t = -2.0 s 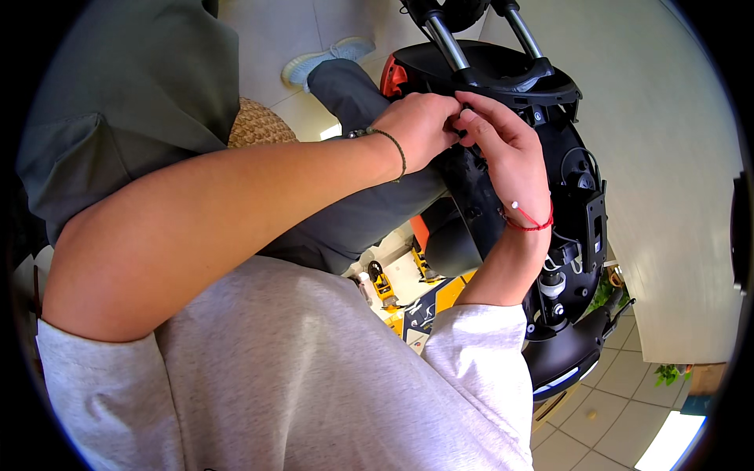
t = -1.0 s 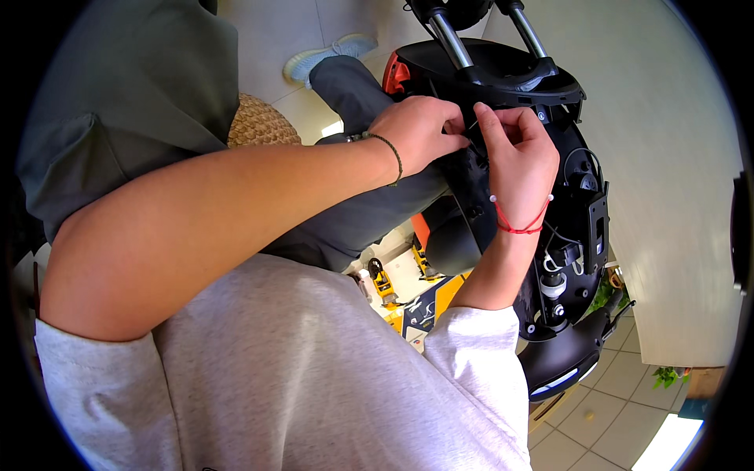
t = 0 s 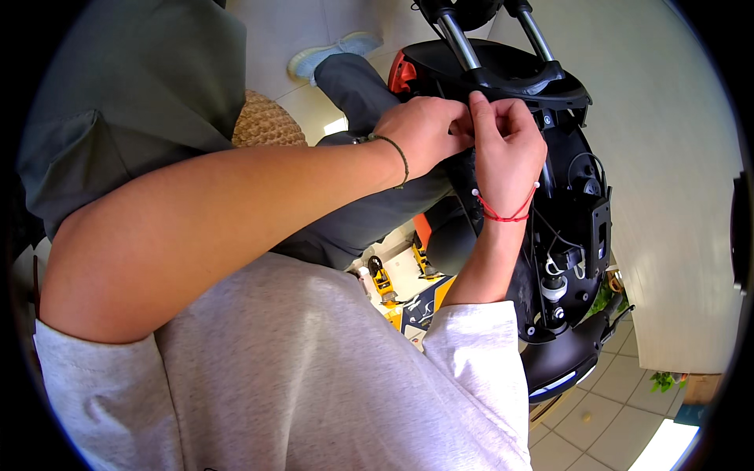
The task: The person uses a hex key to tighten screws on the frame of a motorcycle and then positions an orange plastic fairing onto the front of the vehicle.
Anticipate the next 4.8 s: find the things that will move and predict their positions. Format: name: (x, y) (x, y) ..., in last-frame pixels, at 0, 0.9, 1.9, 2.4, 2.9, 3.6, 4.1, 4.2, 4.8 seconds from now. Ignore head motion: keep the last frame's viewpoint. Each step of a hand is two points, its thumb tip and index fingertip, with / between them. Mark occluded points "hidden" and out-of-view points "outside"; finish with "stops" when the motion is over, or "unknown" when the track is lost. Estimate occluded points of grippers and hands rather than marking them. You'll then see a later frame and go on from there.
black L-shaped hex key: (482, 113) (489, 110) hidden hidden hidden (463, 112) (556, 75) hidden hidden
left hand: (470, 140)/(463, 133) (467, 141)/(460, 132) (468, 138)/(459, 130) (467, 138)/(459, 133) (467, 149)/(459, 140) (446, 143)/(438, 134) (509, 101)/(504, 94) (537, 83)/(532, 81) (562, 71)/(557, 69)
right hand: (480, 103)/(486, 107) (483, 115)/(477, 145) (463, 109)/(478, 117) (469, 100)/(484, 116) (488, 102)/(485, 98) (451, 116)/(462, 107) (551, 75)/(553, 73) (622, 96)/(622, 94) (406, 227)/(404, 215)

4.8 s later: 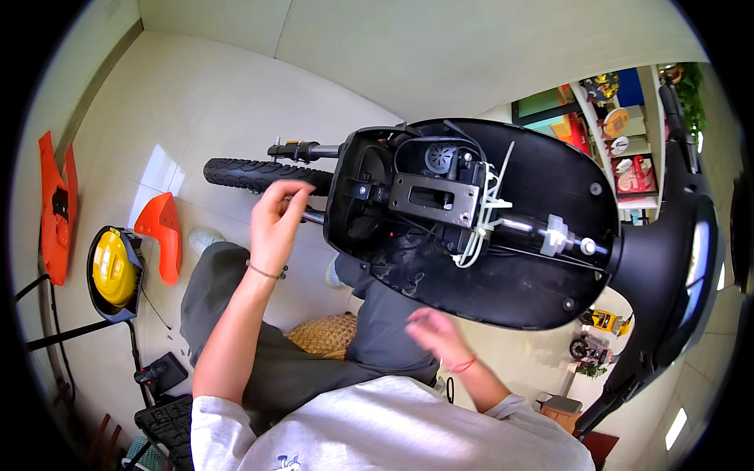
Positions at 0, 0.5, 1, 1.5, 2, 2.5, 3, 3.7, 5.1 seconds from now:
black L-shaped hex key: hidden hidden (458, 115) (433, 122) (403, 218) (370, 314) (267, 212) (356, 47) (439, 131)
left hand: (304, 193)/(308, 190) (373, 117)/(375, 119) (382, 133)/(380, 137) (383, 140)/(383, 139) (366, 119)/(377, 118) (346, 99)/(353, 97) (351, 87)/(355, 88) (388, 119)/(389, 118) (397, 134)/(397, 131)
right hand: (411, 326)/(409, 320) (507, 184)/(490, 179) (494, 121)/(460, 121) (480, 113)/(471, 138) (464, 211)/(456, 206) (376, 339)/(351, 315) (269, 234)/(248, 172) (341, 41)/(335, 43) (446, 144)/(440, 150)

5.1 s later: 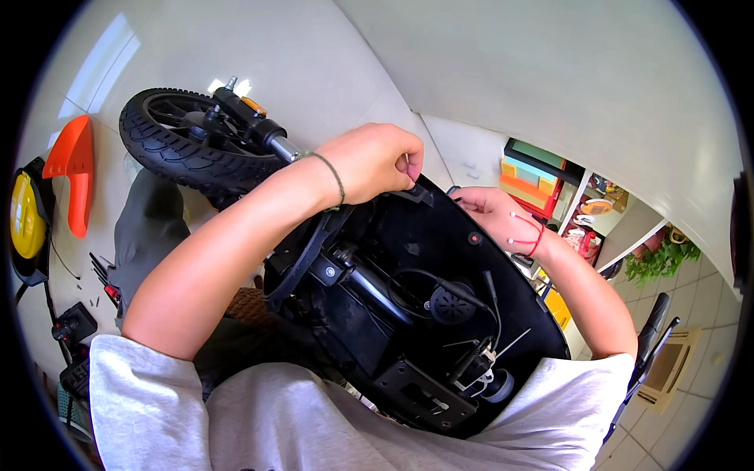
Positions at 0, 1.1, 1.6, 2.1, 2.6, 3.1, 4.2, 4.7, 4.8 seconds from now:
black L-shaped hex key: (454, 191) (450, 179) (448, 177) (447, 176) (461, 142) (450, 178) (455, 155) (424, 149) (422, 149)
right hand: (453, 216)/(441, 212) (449, 189)/(439, 182) (446, 186)/(436, 179) (445, 184)/(435, 178) (454, 151)/(446, 139) (446, 184)/(440, 184) (452, 159)/(440, 146) (422, 153)/(406, 138) (420, 155)/(404, 142)

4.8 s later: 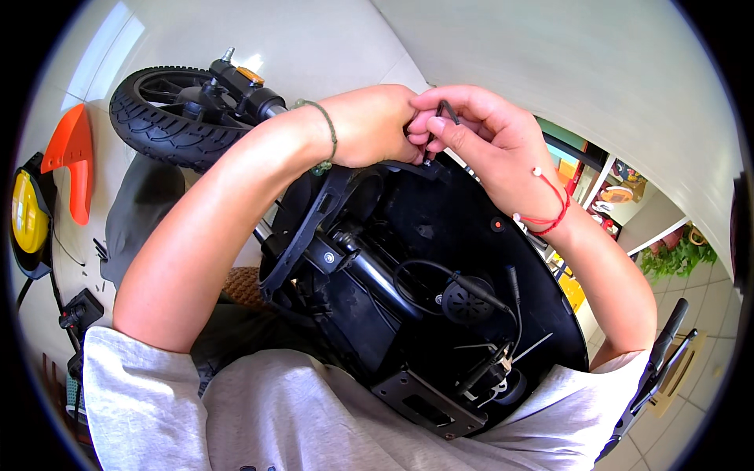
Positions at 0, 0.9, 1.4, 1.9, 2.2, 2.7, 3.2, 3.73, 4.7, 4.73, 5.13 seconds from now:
black L-shaped hex key: (439, 117) (423, 125) (411, 119) (408, 109) (403, 101) (399, 127) (402, 131) (402, 125) (392, 126) stops
left hand: (420, 161)/(427, 154) (421, 160)/(421, 150) (393, 120)/(389, 112) (425, 114)/(349, 137) (411, 112)/(370, 126) (420, 121)/(376, 133) (406, 109)/(361, 132) (415, 100)/(414, 82) (379, 126)/(362, 115) (376, 124)/(362, 109) (394, 110)/(336, 130)
right hand: (436, 124)/(417, 108) (428, 134)/(421, 115) (416, 135)/(415, 117) (406, 136)/(409, 119) (405, 136)/(401, 122) (407, 146)/(409, 144) (402, 150)/(420, 147) (412, 140)/(406, 136) (405, 147)/(400, 142) stops

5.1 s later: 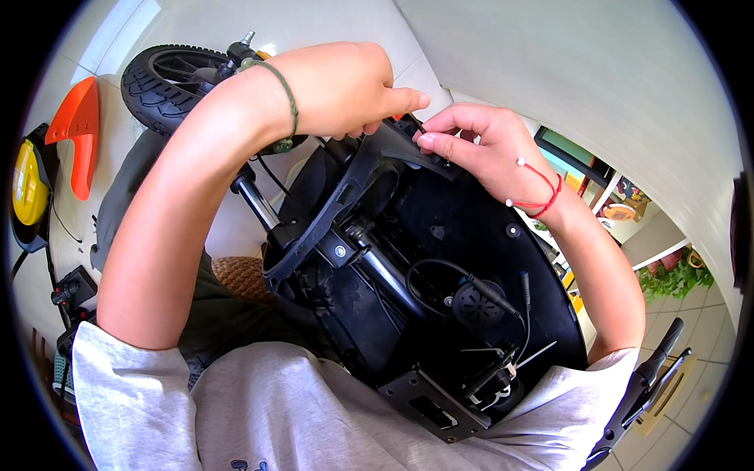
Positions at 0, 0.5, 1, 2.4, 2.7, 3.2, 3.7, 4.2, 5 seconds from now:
black L-shaped hex key: (418, 125) (437, 120) hidden (429, 131) (423, 143) (418, 132) (414, 122) stops
left hand: (420, 107)/(359, 122) (452, 141)/(424, 114) (448, 140)/(387, 160) (429, 115)/(388, 117) (445, 128)/(398, 155) (403, 146)/(411, 143) (388, 108)/(395, 102) (418, 107)/(386, 121) (409, 103)/(398, 102)
right hand: (427, 141)/(423, 141) (428, 150)/(428, 143) (426, 147)/(423, 142) (432, 151)/(429, 146) (428, 158)/(426, 153) (430, 156)/(426, 153) (432, 147)/(420, 137) stops

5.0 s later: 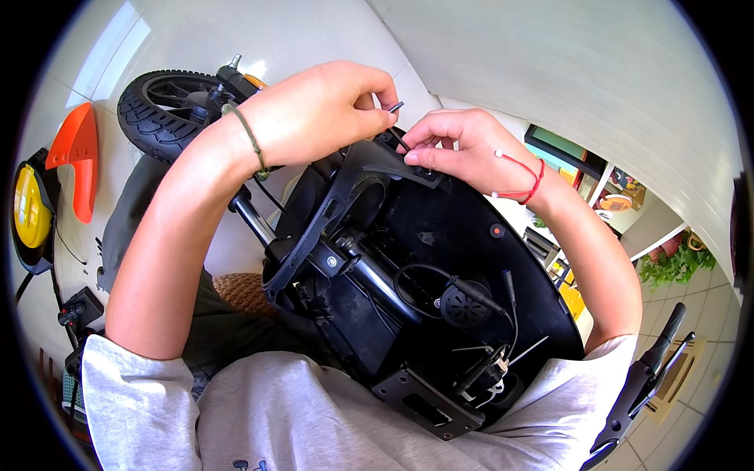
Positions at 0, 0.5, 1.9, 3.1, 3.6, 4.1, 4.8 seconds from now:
black L-shaped hex key: (397, 135) (393, 147) (401, 135) (400, 137) (404, 144) (408, 151) (403, 144)
left hand: (387, 118)/(377, 117) (387, 134)/(360, 140) (380, 128)/(378, 124) (398, 129)/(372, 131) (419, 142)/(373, 149) (399, 149)/(373, 161) (395, 117)/(336, 131)

